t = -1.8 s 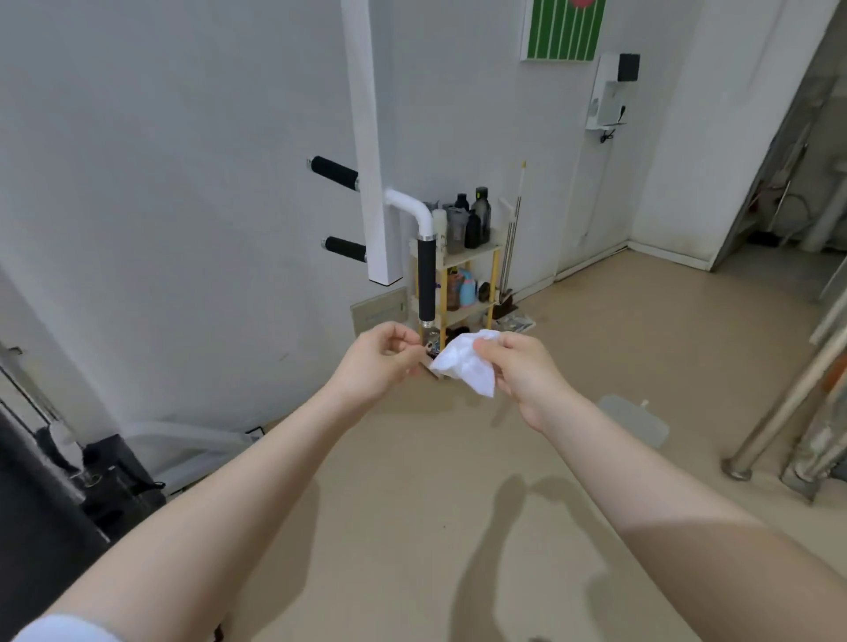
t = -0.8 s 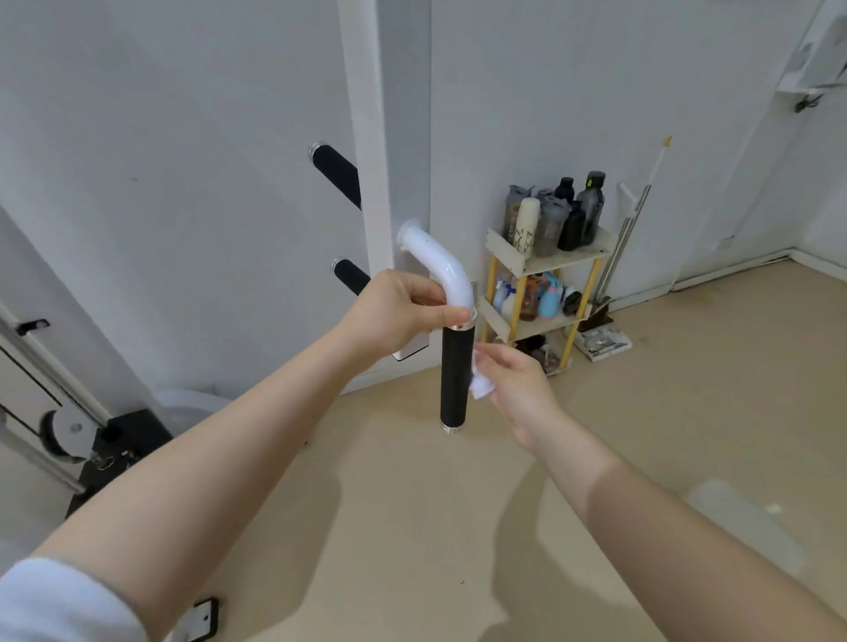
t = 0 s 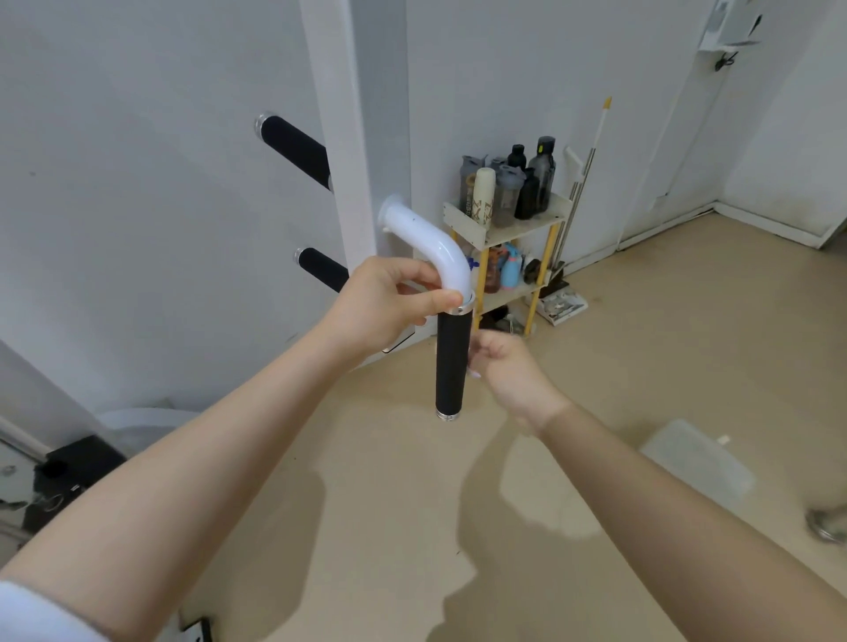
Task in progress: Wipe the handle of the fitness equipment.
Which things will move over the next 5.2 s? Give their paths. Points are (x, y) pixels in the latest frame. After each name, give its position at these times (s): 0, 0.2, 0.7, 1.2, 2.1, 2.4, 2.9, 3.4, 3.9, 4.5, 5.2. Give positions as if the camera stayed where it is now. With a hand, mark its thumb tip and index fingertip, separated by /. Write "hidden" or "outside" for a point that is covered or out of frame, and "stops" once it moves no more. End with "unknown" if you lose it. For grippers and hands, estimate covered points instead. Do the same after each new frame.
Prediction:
white wet wipe: (472, 367) (472, 367) (471, 368) (482, 346) (443, 375) (443, 350) (455, 348) (469, 308) (464, 390) (465, 375) (467, 358)
left hand: (461, 297)/(459, 291) (467, 292)/(462, 286) (462, 293)/(458, 291) (468, 285)/(467, 279) (463, 284)/(462, 281) (467, 283)/(462, 280) (467, 279)/(465, 279) (451, 291)/(459, 280) (441, 333)/(412, 283) (454, 320)/(435, 283) (465, 312)/(460, 269)
right hand: (467, 357)/(437, 344) (462, 304)/(444, 286) (467, 370)/(442, 356) (480, 342)/(483, 334) (475, 371)/(451, 365) (472, 346)/(456, 341) (477, 352)/(466, 348) (454, 299)/(449, 299) (451, 387)/(454, 386) (438, 343)/(417, 346) (434, 288)/(452, 341)

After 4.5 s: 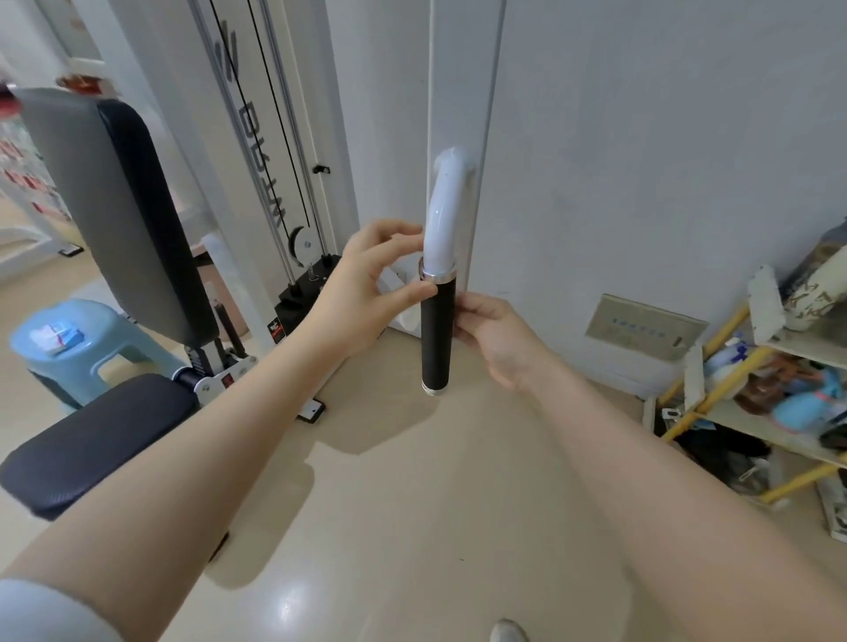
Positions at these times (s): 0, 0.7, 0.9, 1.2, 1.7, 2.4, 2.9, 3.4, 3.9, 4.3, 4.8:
white wet wipe: (439, 352) (454, 342) (452, 334) (451, 326) (492, 368) (424, 368) (520, 285) (518, 227) (460, 203) (447, 212) (438, 193)
left hand: (434, 285)/(442, 244) (462, 294)/(479, 250) (470, 294)/(487, 249) (474, 293)/(488, 252) (471, 292)/(478, 252) (419, 283)/(430, 240) (471, 184)/(452, 123) (515, 240)/(510, 226) (453, 254)/(461, 206) (460, 228)/(456, 191) (456, 233)/(460, 187)
right hand: (451, 314)/(422, 297) (486, 269)/(455, 318) (480, 285)/(455, 311) (479, 283)/(451, 298) (495, 360)/(491, 384) (427, 356)/(419, 366) (514, 270)/(517, 282) (513, 223)/(516, 237) (475, 221)/(456, 203) (459, 244)/(420, 229) (467, 223)/(435, 196)

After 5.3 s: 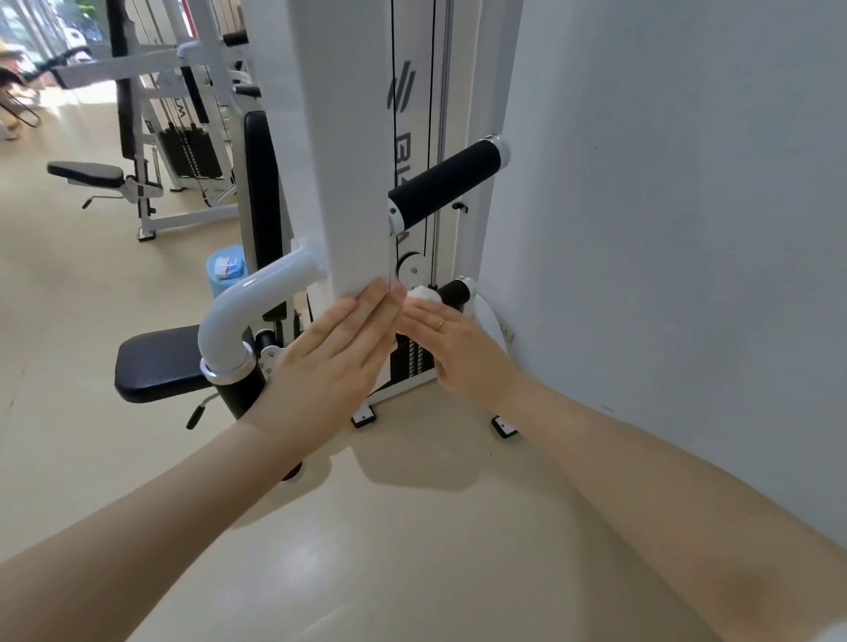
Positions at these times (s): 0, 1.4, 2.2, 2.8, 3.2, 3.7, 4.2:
white wet wipe: (423, 295) (401, 332) (421, 277) (506, 174) (456, 165) (441, 147) (446, 138)
left hand: (382, 333)/(392, 285) (358, 318)/(378, 285) (360, 319)/(382, 289) (399, 238)/(417, 204) (386, 229)/(398, 173) (352, 212)/(365, 163) (361, 224)/(380, 168)
right hand: (434, 339)/(395, 314) (409, 315)/(395, 305) (425, 310)/(416, 280) (512, 176)/(496, 161) (453, 229)/(407, 197) (455, 212)/(418, 164) (475, 164)/(453, 151)

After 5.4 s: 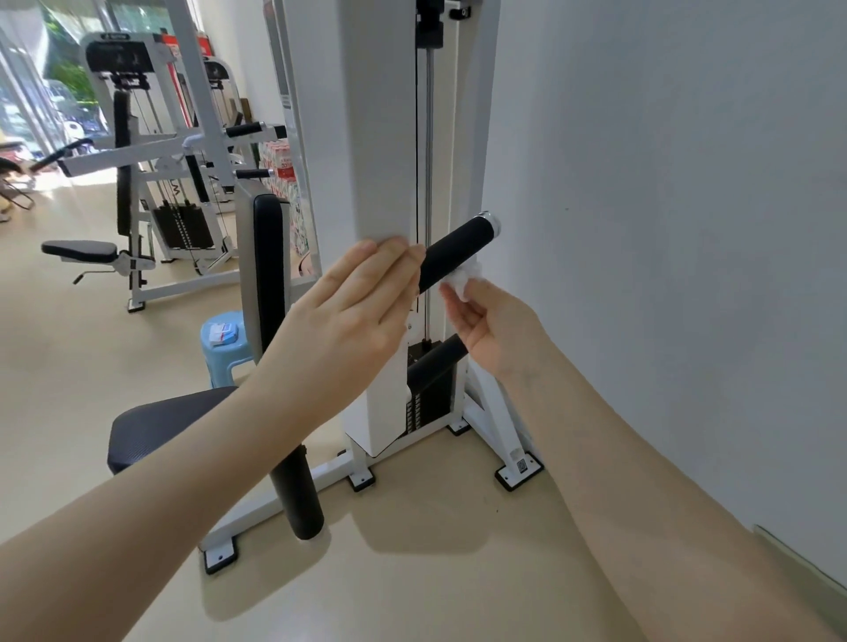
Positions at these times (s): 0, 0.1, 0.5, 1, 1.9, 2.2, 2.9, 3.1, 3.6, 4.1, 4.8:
white wet wipe: (459, 278) (490, 254) (444, 229) (498, 266) (469, 272) (432, 245) (442, 297) (438, 297) (483, 280) (453, 241) (473, 240)
left hand: (383, 299)/(401, 254) (391, 299)/(406, 255) (404, 307)/(413, 257) (415, 310)/(422, 261) (399, 306)/(414, 260) (399, 308)/(415, 261) (398, 307)/(412, 271) (400, 307)/(415, 270) (398, 311)/(417, 271) (399, 310)/(417, 276) (396, 315)/(414, 280)
right hand: (458, 286)/(457, 276) (494, 256)/(491, 247) (459, 255)/(439, 245) (510, 287)/(492, 270) (473, 263)/(467, 252) (442, 286)/(443, 258) (440, 286)/(422, 268) (425, 302)/(412, 277) (484, 275)/(479, 272) (465, 240)/(456, 239) (482, 228)/(468, 224)

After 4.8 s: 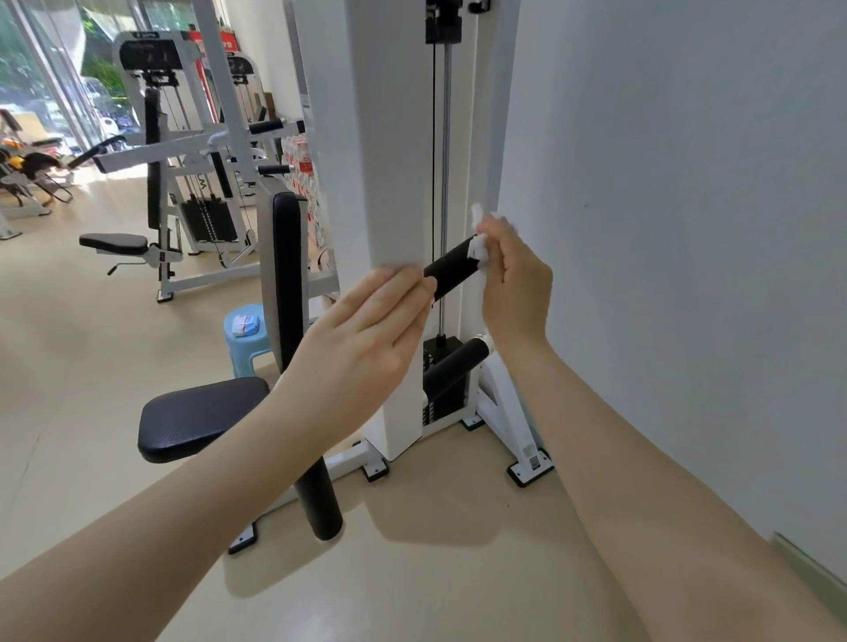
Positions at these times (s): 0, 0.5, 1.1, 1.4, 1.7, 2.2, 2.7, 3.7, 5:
white wet wipe: (478, 242) (477, 407) outside outside outside outside outside (9, 198) (90, 135)
left hand: (399, 315)/(417, 282) (426, 378)/(444, 357) outside outside outside outside outside (4, 193)/(5, 194) (86, 145)/(92, 144)
right hand: (486, 231)/(474, 227) (503, 389)/(473, 387) outside outside outside outside outside (4, 189)/(13, 196) (89, 136)/(91, 135)

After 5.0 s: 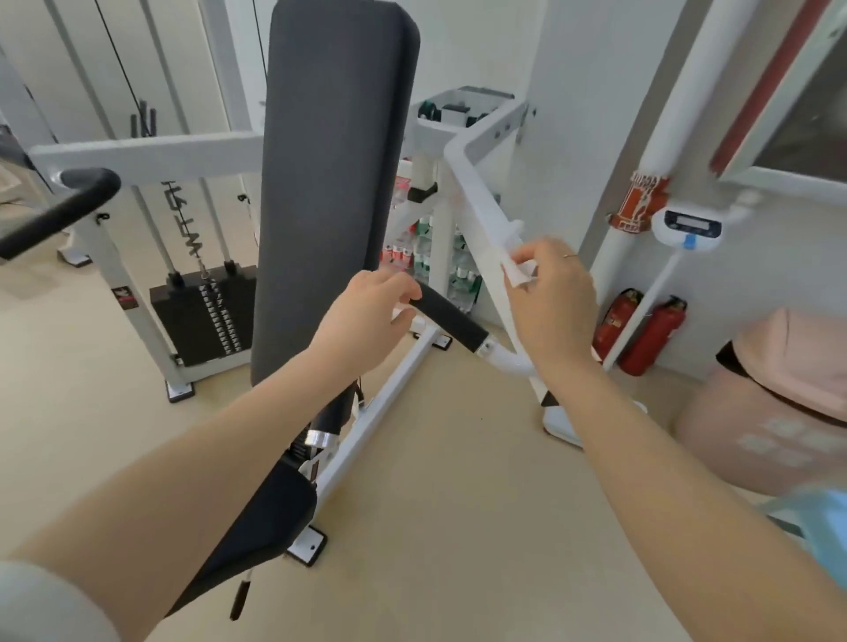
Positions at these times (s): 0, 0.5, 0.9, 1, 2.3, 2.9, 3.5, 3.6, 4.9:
white wet wipe: (516, 259) (448, 333) (448, 322) (427, 308) (369, 276) (365, 380) (339, 402) (335, 411) (383, 283)
left hand: (410, 304)/(418, 287) (403, 284)/(411, 263) (393, 289)/(391, 279) (389, 288)/(392, 279) (320, 263)/(334, 278) (347, 318)/(350, 298) (360, 322)/(356, 301) (361, 321)/(355, 301) (363, 266)/(374, 270)
right hand: (520, 267)/(518, 258) (448, 328)/(458, 305) (444, 319)/(461, 303) (427, 304)/(437, 285) (328, 309)/(337, 284) (366, 332)/(352, 348) (337, 360)/(326, 382) (333, 370)/(323, 391) (390, 282)/(393, 280)

